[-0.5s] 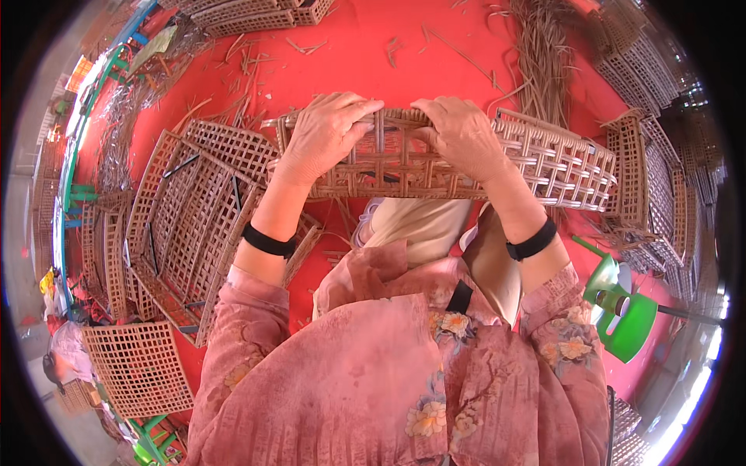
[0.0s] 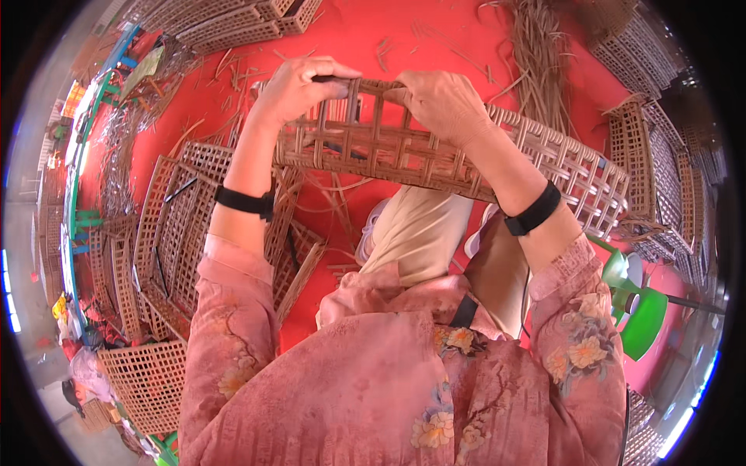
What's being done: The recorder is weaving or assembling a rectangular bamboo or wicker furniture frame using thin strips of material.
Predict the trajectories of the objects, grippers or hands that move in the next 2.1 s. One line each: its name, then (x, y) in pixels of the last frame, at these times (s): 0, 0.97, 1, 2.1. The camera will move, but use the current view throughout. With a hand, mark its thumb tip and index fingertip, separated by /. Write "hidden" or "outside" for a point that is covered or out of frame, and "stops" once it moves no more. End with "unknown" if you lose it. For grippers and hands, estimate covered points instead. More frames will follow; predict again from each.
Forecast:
long woven wicker frame: (431, 149) (437, 144) (438, 144) (458, 153)
left hand: (342, 92)/(354, 75) (385, 88)/(389, 79) (385, 88)/(388, 79) (452, 113)/(458, 96)
right hand: (393, 98)/(409, 94) (422, 105)/(418, 94) (424, 106)/(419, 91) (498, 130)/(496, 110)

